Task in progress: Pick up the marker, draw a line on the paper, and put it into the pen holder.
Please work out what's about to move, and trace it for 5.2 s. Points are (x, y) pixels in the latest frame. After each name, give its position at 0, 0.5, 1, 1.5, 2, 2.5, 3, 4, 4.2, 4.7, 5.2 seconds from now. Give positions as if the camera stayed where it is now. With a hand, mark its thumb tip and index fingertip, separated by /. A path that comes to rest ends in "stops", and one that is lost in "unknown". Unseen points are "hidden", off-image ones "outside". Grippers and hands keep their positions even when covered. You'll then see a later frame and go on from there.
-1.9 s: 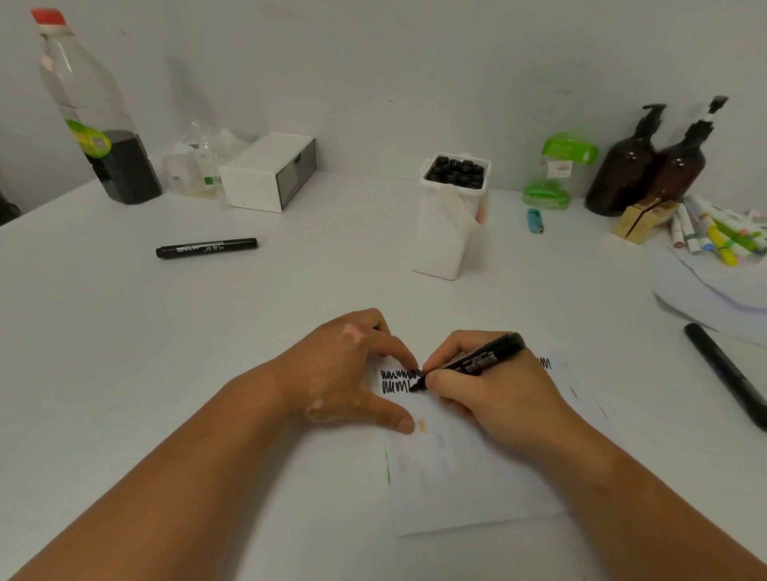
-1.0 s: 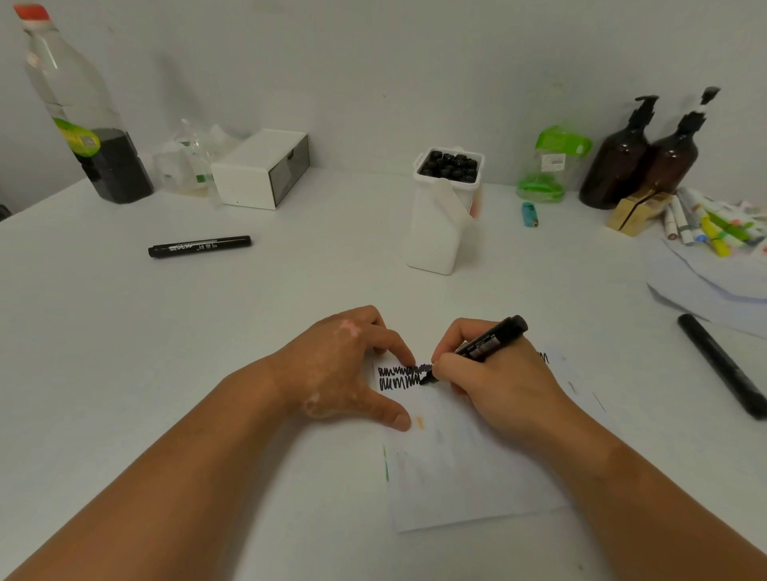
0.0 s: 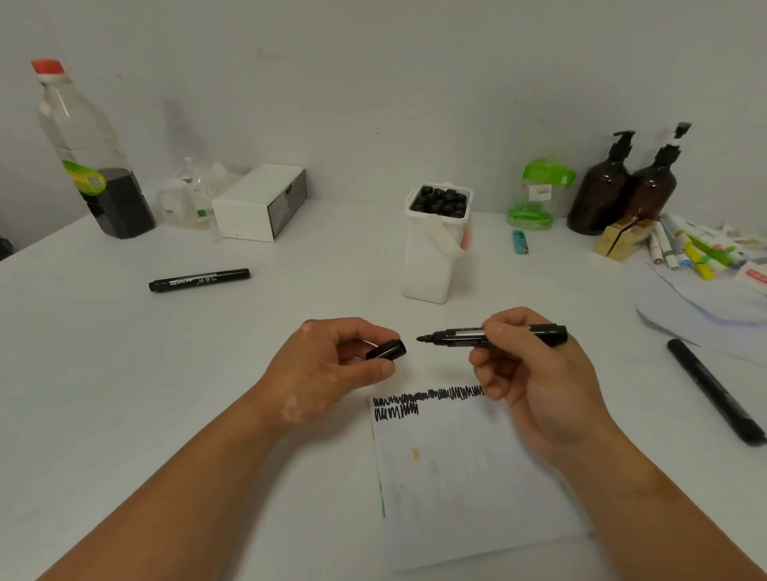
black marker: (494, 337) (443, 346) (442, 358) (439, 358) (405, 336) (404, 286) (449, 149) (422, 198) hidden hidden hidden
left hand: (394, 367)/(397, 341) (391, 341)/(392, 345) (390, 345)/(393, 361) (399, 346)/(398, 366) (405, 323)/(417, 314) (382, 311)/(386, 318) (354, 304)/(355, 318) (360, 315)/(361, 327) (357, 317)/(358, 329) (297, 301)/(305, 303) (196, 291)/(199, 281)
right hand: (486, 329)/(485, 336) (449, 359)/(454, 341) (446, 366)/(451, 358) (454, 366)/(455, 361) (420, 358)/(423, 355) (436, 252)/(436, 230) (466, 99)/(473, 86) (435, 189)/(454, 217) (454, 197)/(463, 224) (438, 381)/(450, 403) (428, 373)/(440, 397)

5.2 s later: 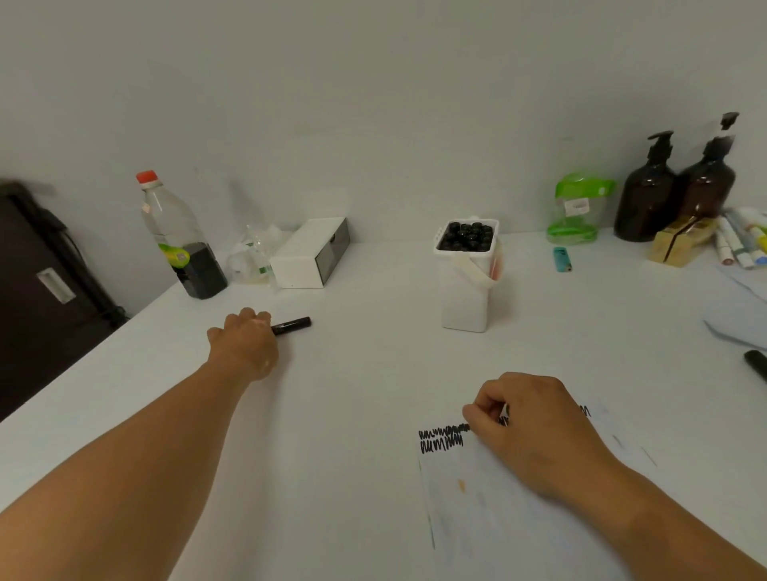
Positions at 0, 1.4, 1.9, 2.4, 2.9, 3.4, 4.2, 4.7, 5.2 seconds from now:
black marker: (274, 329) (433, 365) (456, 387) (470, 392) (494, 393) (518, 402) (518, 407) (545, 378) (533, 370)
left hand: (261, 340)/(264, 331) (445, 375)/(447, 359) (459, 395)/(470, 383) (482, 397)/(476, 411) (491, 428)/(477, 399) (470, 473)/(463, 415) (470, 472)/(469, 420) (449, 424)/(454, 381) (438, 406)/(437, 382)
right hand: (468, 405)/(482, 428) (465, 396)/(473, 378) (485, 382)/(486, 371) (471, 387)/(477, 397) (473, 392)/(499, 393) (479, 419)/(483, 414) (481, 424)/(484, 422) (501, 385)/(509, 391) (518, 367)/(517, 370)

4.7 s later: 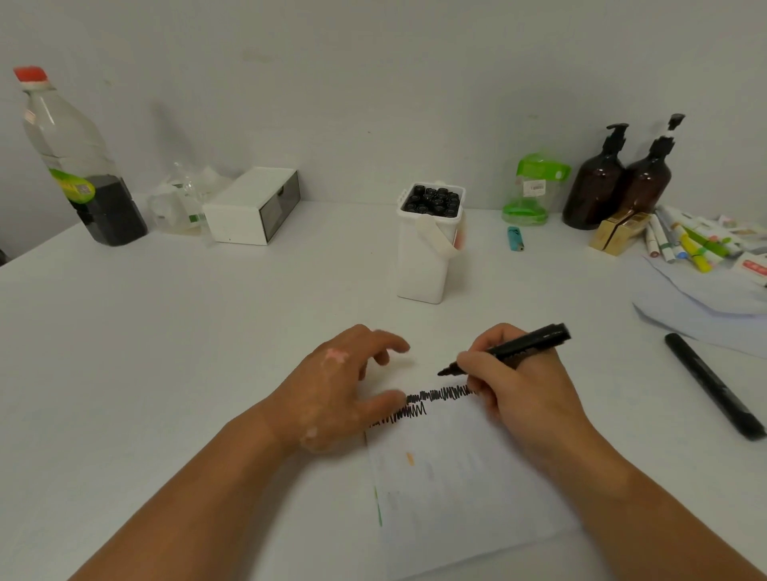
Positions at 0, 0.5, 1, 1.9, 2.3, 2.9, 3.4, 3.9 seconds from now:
black marker: (506, 351) (498, 341) (486, 347) (460, 337) (438, 332) (495, 138) (439, 155) (436, 150)
left hand: (403, 396)/(411, 352) (392, 377)/(393, 351) (410, 375)/(416, 349) (420, 345)/(424, 353) (418, 348)/(411, 318) (364, 316)/(367, 316) (368, 320)/(371, 325) (372, 325)/(374, 329)
right hand: (461, 357)/(467, 363) (481, 338)/(481, 341) (471, 347)/(468, 345) (438, 338)/(444, 337) (441, 352)/(430, 342) (516, 115)/(534, 96) (440, 119)/(440, 103) (438, 118)/(435, 109)

